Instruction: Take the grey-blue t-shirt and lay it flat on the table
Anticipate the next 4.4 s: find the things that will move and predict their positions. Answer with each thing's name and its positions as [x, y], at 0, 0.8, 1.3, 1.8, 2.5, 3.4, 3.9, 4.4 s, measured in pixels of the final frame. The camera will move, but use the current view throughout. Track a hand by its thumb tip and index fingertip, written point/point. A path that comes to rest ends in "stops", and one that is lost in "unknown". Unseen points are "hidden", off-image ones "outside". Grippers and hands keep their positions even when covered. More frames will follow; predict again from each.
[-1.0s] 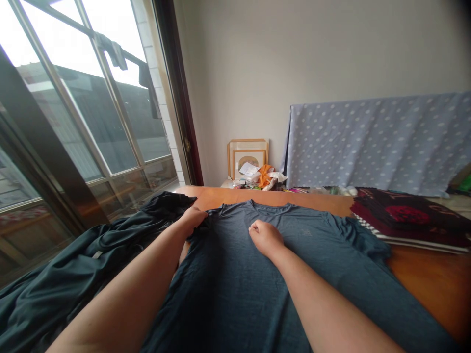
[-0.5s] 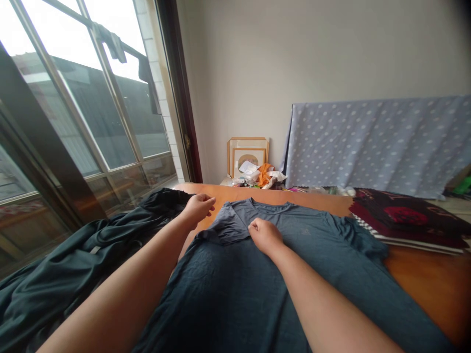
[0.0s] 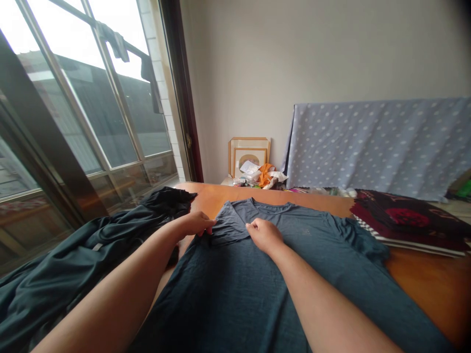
left hand: [220, 225]/[210, 230] [207, 234]/[202, 233] [200, 236]/[199, 233] unknown
right hand: [248, 224]/[252, 232] [250, 228]/[250, 232] [252, 228]/[252, 231] [253, 230]/[251, 226] [251, 230]/[253, 227] [281, 204]/[279, 206] [318, 201]/[315, 204] [329, 234]/[327, 238]

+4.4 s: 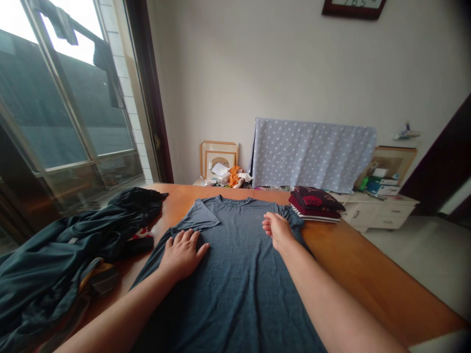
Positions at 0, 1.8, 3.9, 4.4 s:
grey-blue t-shirt: [232, 275] [240, 257] hidden [239, 260]
left hand: [209, 245]/[199, 233] [214, 242]/[208, 241] stops
right hand: [267, 214]/[266, 217] [295, 216]/[297, 219] unknown

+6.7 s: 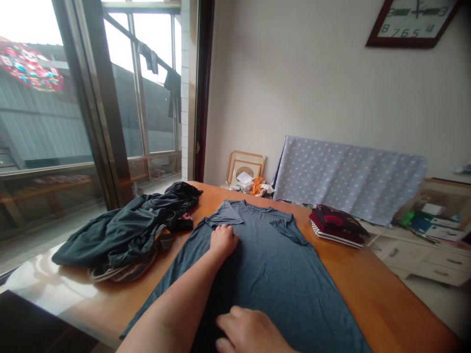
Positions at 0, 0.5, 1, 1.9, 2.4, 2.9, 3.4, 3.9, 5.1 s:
grey-blue t-shirt: [255, 267] [255, 267] [255, 267] [250, 276] [249, 289] [245, 264] [252, 260] stops
left hand: [238, 236]/[234, 236] [238, 235]/[232, 237] [193, 234]/[193, 237] [130, 310]/[129, 307] [218, 341]/[218, 330] [223, 348]/[223, 336] [213, 330]/[211, 317] [197, 308]/[194, 288] [205, 253]/[198, 254]
right hand: [222, 351]/[218, 333] outside/[188, 334] outside/[193, 331] outside/[302, 349] outside outside outside outside [333, 304]/[336, 307]

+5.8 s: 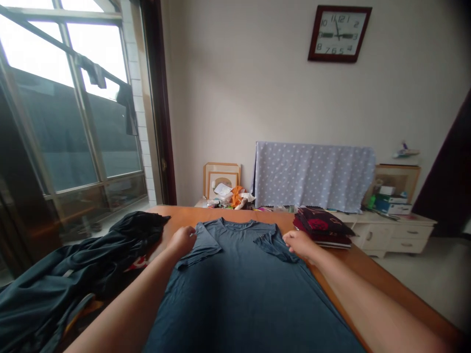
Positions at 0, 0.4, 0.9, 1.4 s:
left hand: [196, 235]/[196, 235] [204, 224]/[201, 216] [210, 228]/[207, 222] [204, 230]/[207, 227]
right hand: [285, 240]/[284, 244] [272, 222]/[271, 220] [268, 229]/[270, 222] [273, 230]/[271, 228]

